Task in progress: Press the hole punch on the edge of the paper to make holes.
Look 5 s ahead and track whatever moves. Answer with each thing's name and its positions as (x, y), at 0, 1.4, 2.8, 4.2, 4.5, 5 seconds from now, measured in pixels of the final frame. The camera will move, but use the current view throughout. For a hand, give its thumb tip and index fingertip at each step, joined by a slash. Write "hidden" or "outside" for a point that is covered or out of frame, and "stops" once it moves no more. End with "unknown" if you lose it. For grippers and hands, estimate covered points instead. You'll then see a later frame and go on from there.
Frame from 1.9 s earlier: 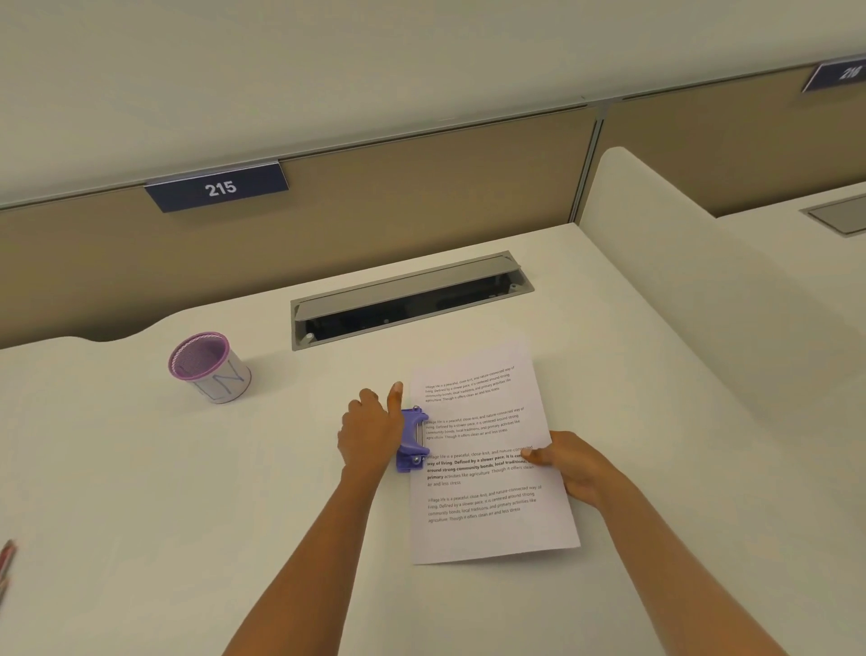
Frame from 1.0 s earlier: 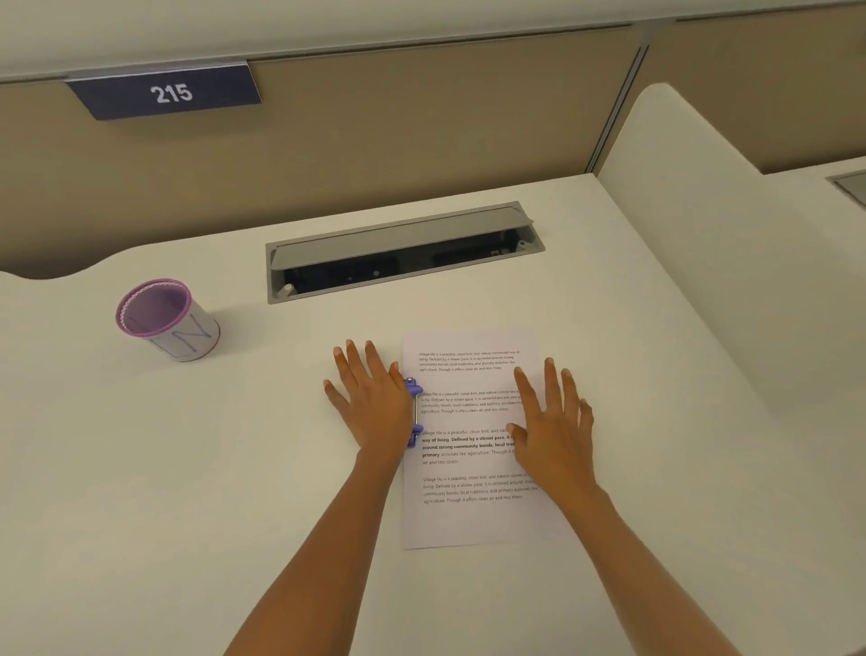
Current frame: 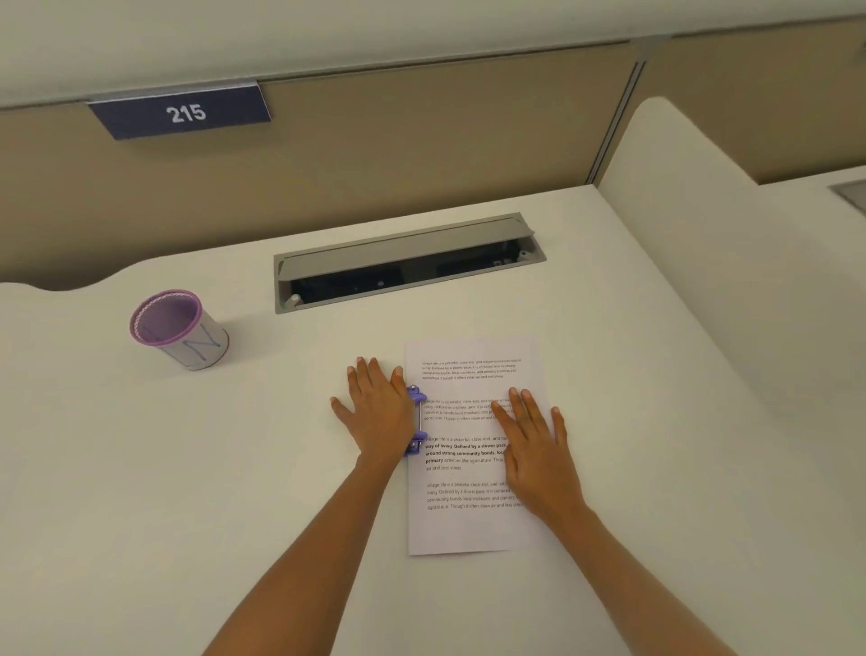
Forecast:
printed white paper sheets: (479, 445) (476, 440) (525, 437) (624, 342) stops
left hand: (394, 372)/(370, 361) (411, 480)/(400, 480) (456, 492)/(450, 489) (583, 334)/(587, 338) (583, 340)/(587, 344) (576, 342)/(575, 347)
right hand: (513, 447)/(502, 406) (510, 452)/(563, 436) (596, 454)/(585, 437) (712, 331)/(699, 318) (712, 329)/(702, 328) (707, 333)/(704, 332)

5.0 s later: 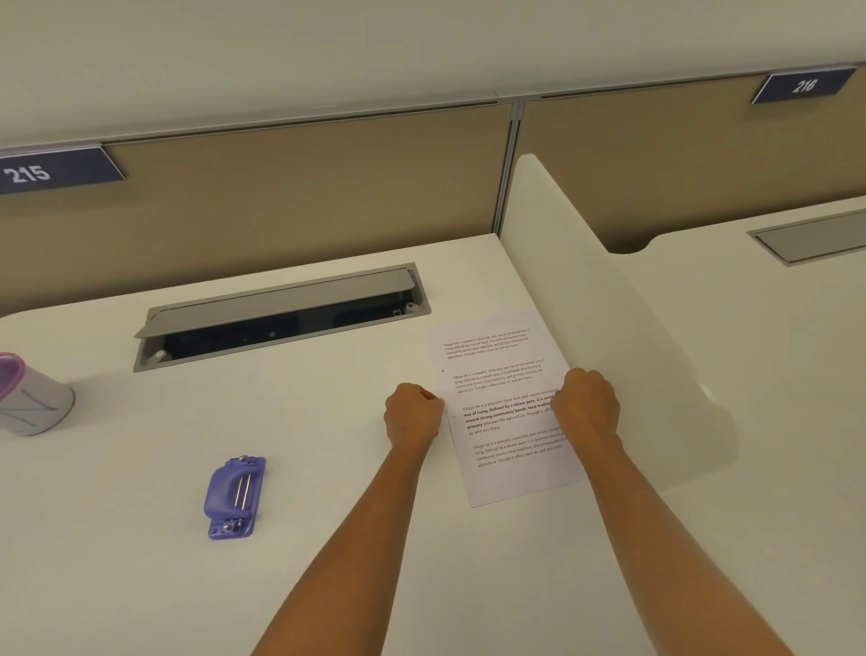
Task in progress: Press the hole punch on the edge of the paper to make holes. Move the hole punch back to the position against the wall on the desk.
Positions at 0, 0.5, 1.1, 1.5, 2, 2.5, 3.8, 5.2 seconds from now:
purple hole punch: (235, 496) (237, 494) (239, 482) (242, 488) (209, 424) (218, 431) (261, 372) (269, 361)
left hand: (434, 405)/(435, 410) (216, 485)/(198, 487) (211, 509)/(212, 501) (205, 521)/(212, 500) (170, 445)/(160, 414) (195, 457)/(175, 428) (226, 360)/(222, 367) (184, 457)/(204, 443)
right hand: (573, 396)/(572, 394) (385, 402)/(383, 388) (251, 489)/(244, 471) (256, 500)/(254, 463) (238, 414)/(245, 398) (245, 419)/(248, 406) (291, 353)/(301, 354) (299, 418)/(298, 413)

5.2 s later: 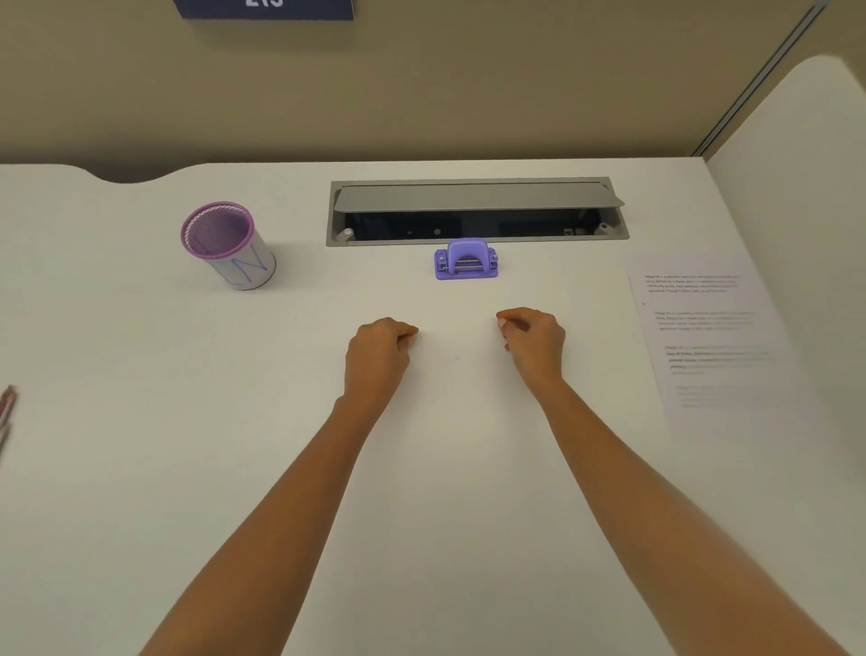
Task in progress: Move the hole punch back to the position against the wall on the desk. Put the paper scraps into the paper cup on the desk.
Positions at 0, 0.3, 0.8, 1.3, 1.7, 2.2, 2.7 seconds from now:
tiny white paper scraps: (456, 357) (461, 363) hidden hidden hidden hidden (219, 235)
left hand: (399, 339)/(411, 330) (401, 369)/(411, 356) (395, 382)/(402, 368) (325, 367)/(319, 354) (222, 297)/(199, 273) (191, 264)/(165, 239) (181, 280)/(157, 254)
right hand: (504, 324)/(498, 319) (467, 362)/(462, 355) (469, 361)/(463, 352) (408, 357)/(405, 357) (235, 268)/(242, 263) (214, 214)/(223, 207) (206, 212)/(217, 219)

